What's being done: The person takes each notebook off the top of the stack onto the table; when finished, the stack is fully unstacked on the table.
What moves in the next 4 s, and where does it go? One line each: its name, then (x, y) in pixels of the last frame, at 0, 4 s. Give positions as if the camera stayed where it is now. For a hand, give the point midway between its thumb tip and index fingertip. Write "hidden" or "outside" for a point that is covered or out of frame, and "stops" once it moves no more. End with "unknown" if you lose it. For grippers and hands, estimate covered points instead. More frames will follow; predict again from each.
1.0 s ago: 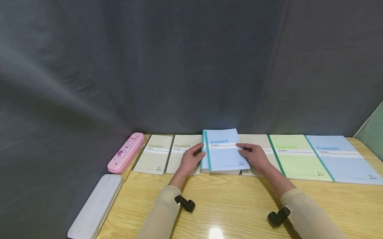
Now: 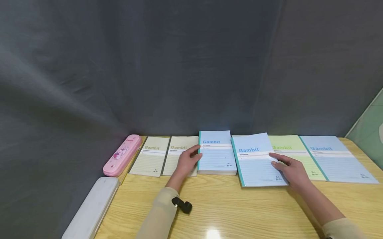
light blue Gambit notebook: (258, 159) (361, 210)
right hand: (276, 158) (326, 175)

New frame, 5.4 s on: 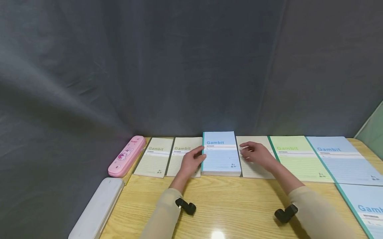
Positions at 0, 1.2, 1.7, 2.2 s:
light blue Gambit notebook: (221, 151) (225, 152) (235, 155) (252, 161)
right hand: (245, 150) (240, 148) (251, 150) (268, 158)

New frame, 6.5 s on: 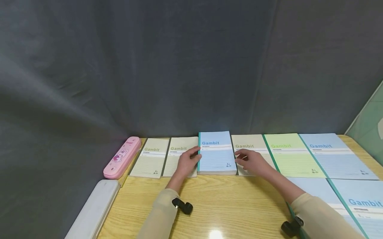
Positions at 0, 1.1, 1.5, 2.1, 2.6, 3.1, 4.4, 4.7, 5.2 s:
light blue Gambit notebook: (217, 151) (220, 152) (226, 154) (241, 164) (251, 174) (261, 187) (268, 208) stops
right hand: (239, 159) (235, 146) (240, 147) (257, 157) (268, 166) (278, 179) (285, 206) (284, 209) (292, 198)

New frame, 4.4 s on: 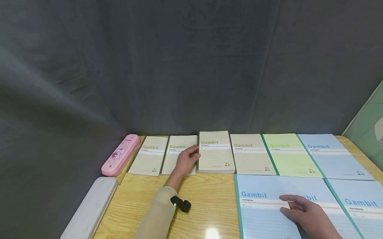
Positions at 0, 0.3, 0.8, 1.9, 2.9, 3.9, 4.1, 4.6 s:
beige Gambit notebook: (215, 150) (215, 150) (215, 150) (215, 150) (214, 151) (206, 169) (207, 177) (211, 200)
left hand: (204, 149) (204, 150) (204, 150) (205, 151) (203, 151) (195, 167) (196, 174) (200, 197)
right hand: (282, 205) (282, 208) (290, 197) (234, 147) stops

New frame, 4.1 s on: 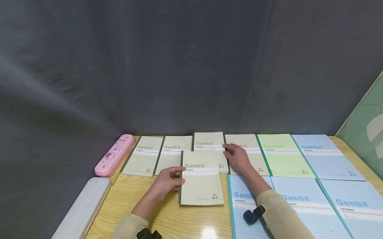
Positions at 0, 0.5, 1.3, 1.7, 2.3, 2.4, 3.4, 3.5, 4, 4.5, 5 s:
beige Gambit notebook: (201, 177) (205, 201) (208, 207) stops
beige Gambit notebook: (210, 149) (210, 149) (210, 149) (210, 149) (210, 149) (210, 149) (210, 149) (208, 151) (208, 151) (201, 155) (194, 167)
left hand: (190, 175) (193, 198) (199, 209) (198, 188) (198, 162) (198, 160) (201, 154) (201, 153) (199, 151) (193, 154) (184, 167)

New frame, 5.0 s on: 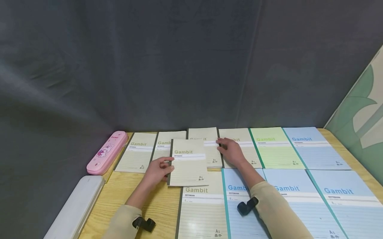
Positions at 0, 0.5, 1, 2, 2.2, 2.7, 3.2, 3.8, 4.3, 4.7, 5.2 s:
beige Gambit notebook: (189, 162) (182, 173) (170, 192) (158, 204) stops
left hand: (178, 163) (172, 174) (159, 192) (145, 205) (146, 206) (166, 184) (182, 157) (191, 149) (192, 146) (195, 146) (190, 145)

